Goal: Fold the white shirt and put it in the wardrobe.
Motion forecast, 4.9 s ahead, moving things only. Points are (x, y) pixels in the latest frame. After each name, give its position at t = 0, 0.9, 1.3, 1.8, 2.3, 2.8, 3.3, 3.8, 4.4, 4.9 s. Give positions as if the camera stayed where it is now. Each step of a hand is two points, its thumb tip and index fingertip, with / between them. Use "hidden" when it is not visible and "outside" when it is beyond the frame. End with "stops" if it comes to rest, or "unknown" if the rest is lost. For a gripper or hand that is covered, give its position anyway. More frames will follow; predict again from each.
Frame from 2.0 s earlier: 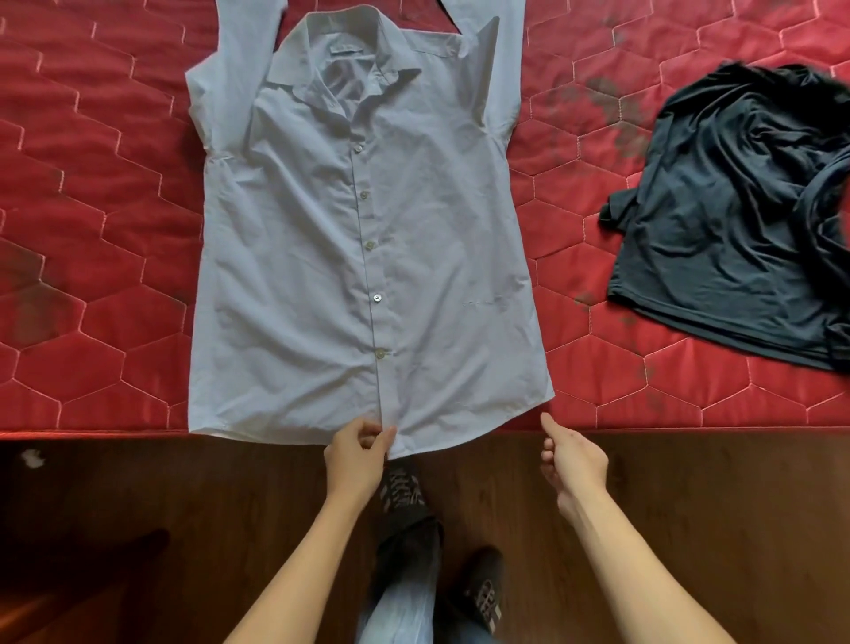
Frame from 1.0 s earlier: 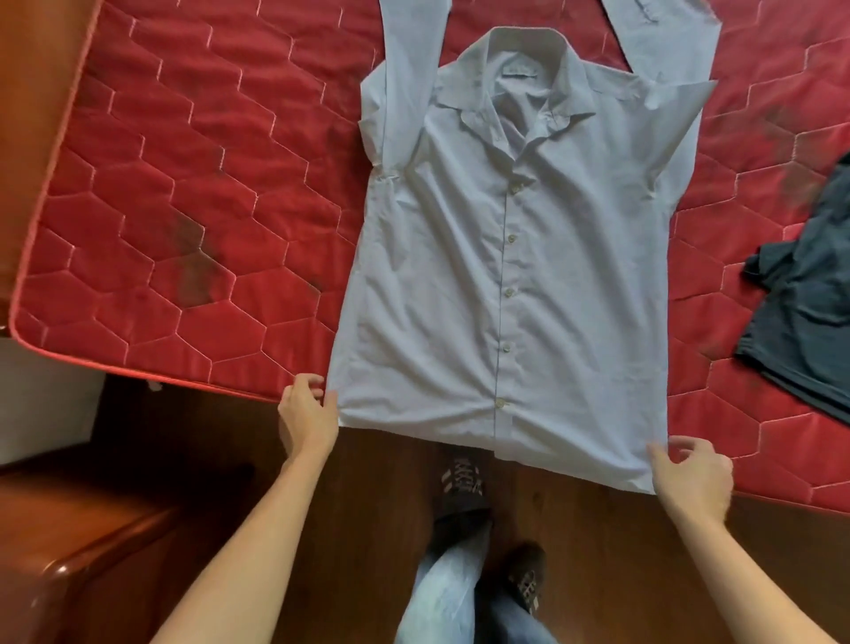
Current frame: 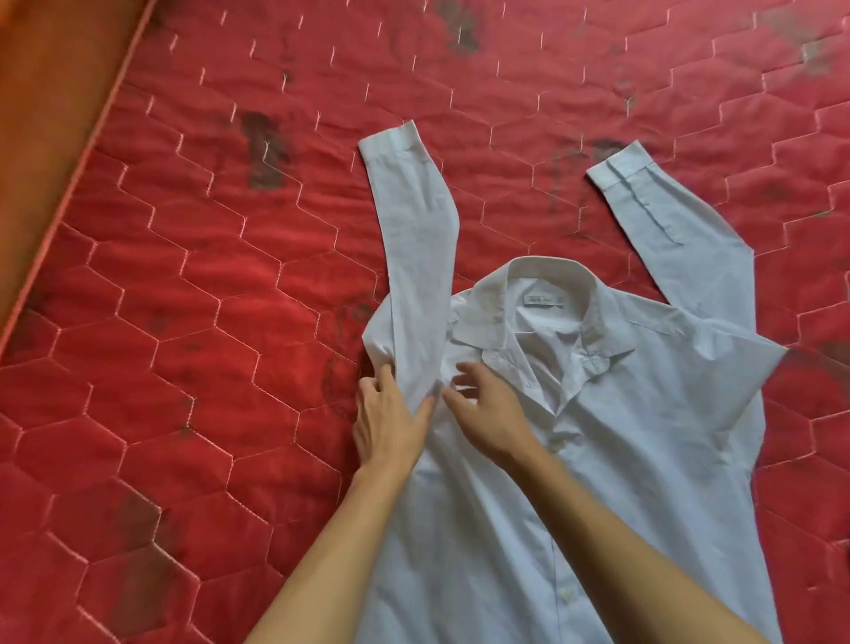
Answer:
white button-up shirt: (564, 498) (411, 408) (347, 389) (349, 389) (342, 407) (355, 473) (508, 500) (507, 501) (509, 513) (500, 472)
left hand: (433, 392)/(392, 371) (198, 281)/(223, 295) (51, 316)/(92, 307) outside/(0, 373) outside outside/(24, 365) (404, 467)/(428, 390) (306, 419)/(308, 380) (347, 404)/(294, 363) (663, 431)/(656, 415)
right hand: (444, 387)/(456, 366) (202, 369)/(204, 355) (172, 385)/(174, 346) (222, 362)/(212, 360) (211, 339)/(201, 333) (191, 394)/(197, 386) (388, 389)/(402, 392) (663, 406)/(659, 407) (677, 421)/(691, 402) (705, 387)/(701, 382)

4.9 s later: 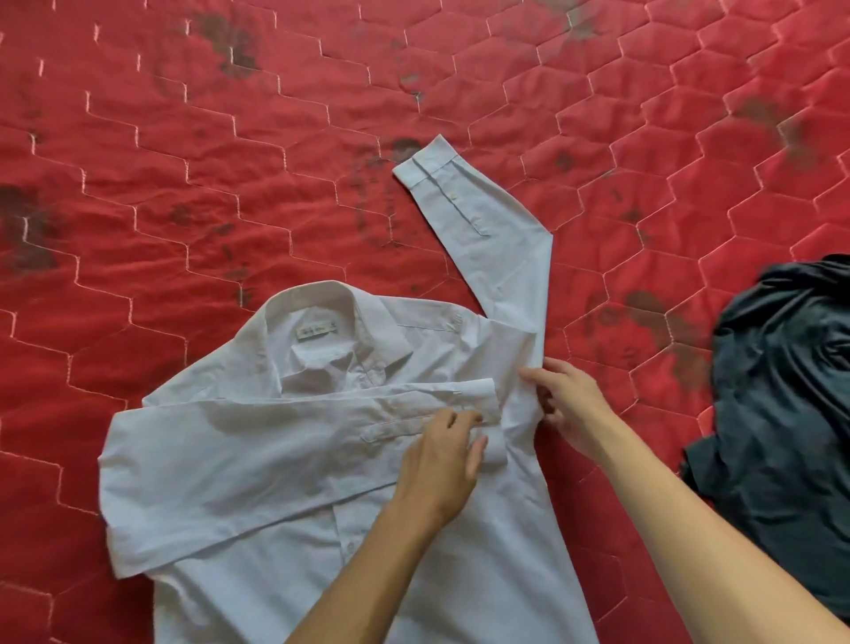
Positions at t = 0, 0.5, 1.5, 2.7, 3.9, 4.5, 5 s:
white button-up shirt: (345, 518) (375, 461) (514, 400) (392, 458) (347, 515) (354, 537) (368, 565)
left hand: (482, 432)/(479, 414) (489, 411)/(489, 401) (742, 386)/(724, 338) (604, 395)/(615, 367) (202, 404)/(210, 377) (159, 515)/(159, 503) (197, 596)/(150, 599)
right hand: (518, 374)/(519, 367) (626, 307)/(604, 309) outside/(828, 260) (725, 367)/(784, 332) (493, 434)/(463, 392) (502, 469)/(493, 459) (515, 525)/(515, 493)

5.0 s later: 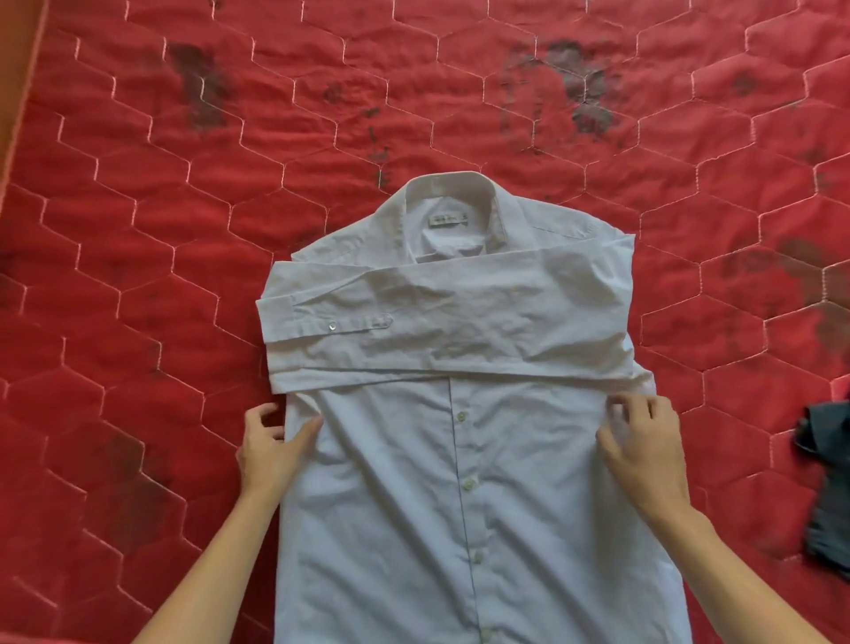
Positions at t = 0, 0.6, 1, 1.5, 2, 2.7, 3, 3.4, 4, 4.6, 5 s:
white button-up shirt: (465, 432) (469, 465) (472, 547) (461, 500) (459, 344) (456, 309) (456, 311) (457, 318) (443, 321) (350, 330) (349, 330)
left hand: (321, 417)/(282, 412) (358, 615)/(339, 590) outside (233, 598)/(254, 561) (243, 267)/(265, 247) (316, 344)/(268, 339) (317, 378)/(296, 416) (292, 424)/(266, 464) (306, 430)/(301, 415) (266, 400)/(283, 400) (286, 401)/(269, 439)
right hand: (608, 435)/(615, 406) (619, 622)/(628, 601) outside (701, 568)/(686, 581) (650, 220)/(648, 229) (608, 324)/(650, 306) (637, 365)/(650, 371) (652, 408)/(667, 397) (595, 350)/(600, 332) (247, 416)/(240, 370) (382, 402)/(387, 374)

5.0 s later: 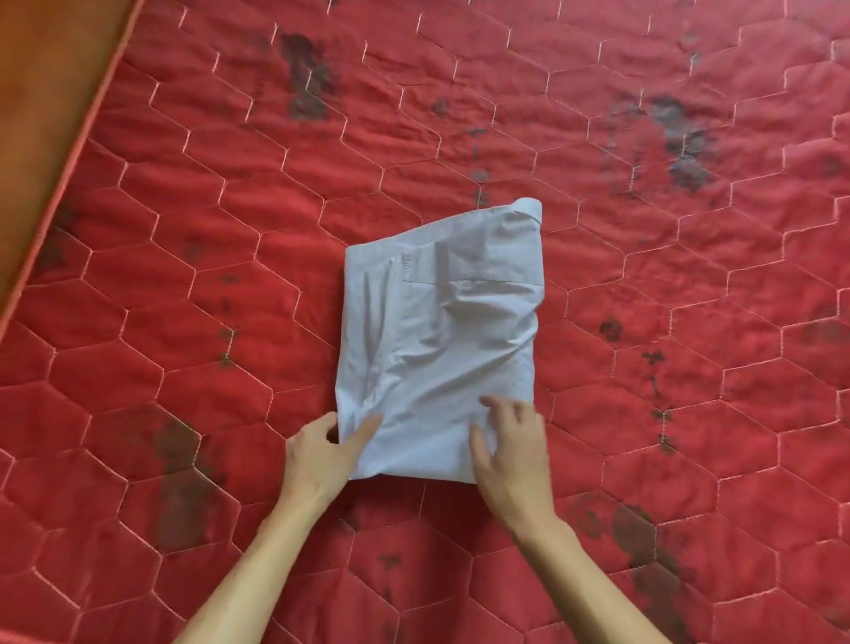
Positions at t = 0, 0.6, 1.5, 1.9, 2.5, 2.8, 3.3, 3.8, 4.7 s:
white button-up shirt: (445, 348) (447, 349) (441, 347) (447, 359) (450, 404) (448, 347) (449, 327) (448, 330) (473, 267)
left hand: (373, 413)/(349, 451) (375, 348)/(364, 347) (353, 375)/(349, 371) (387, 454)/(358, 460) (338, 477)/(326, 427) (337, 318)/(358, 321) (453, 348)/(454, 312) (403, 348)/(370, 310) (368, 348)/(360, 373)
right hand: (474, 427)/(479, 398) (499, 446)/(498, 413) (515, 451)/(513, 402) (515, 461)/(522, 460) (561, 470)/(533, 452) (563, 339)/(533, 322) (482, 330)/(490, 279) (488, 317)/(509, 272) (525, 293)/(504, 283)

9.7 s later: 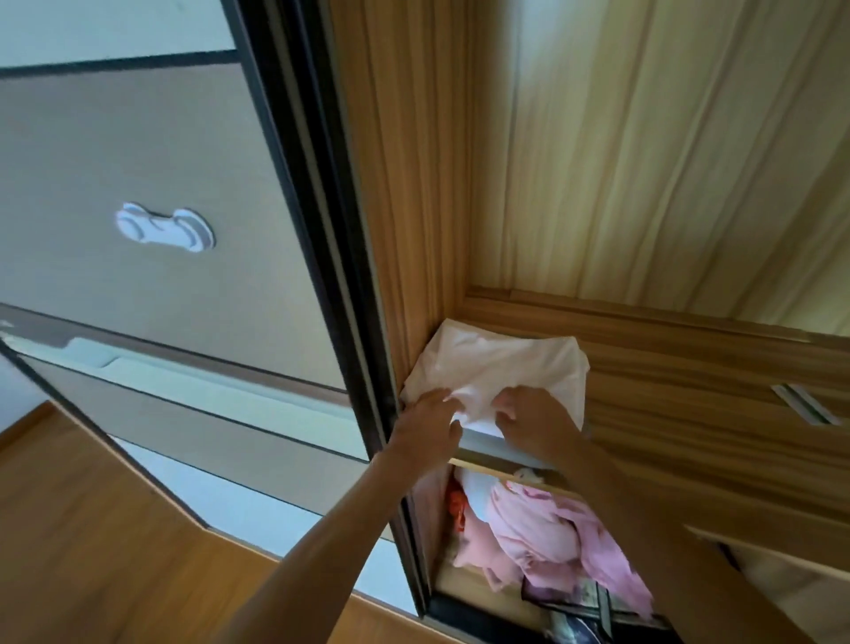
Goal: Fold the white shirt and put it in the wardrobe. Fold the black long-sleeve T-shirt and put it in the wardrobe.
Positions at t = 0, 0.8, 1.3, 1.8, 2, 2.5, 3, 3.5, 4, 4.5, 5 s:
left hand: (459, 417)/(464, 403) outside outside unknown
right hand: (497, 408)/(495, 404) outside outside unknown

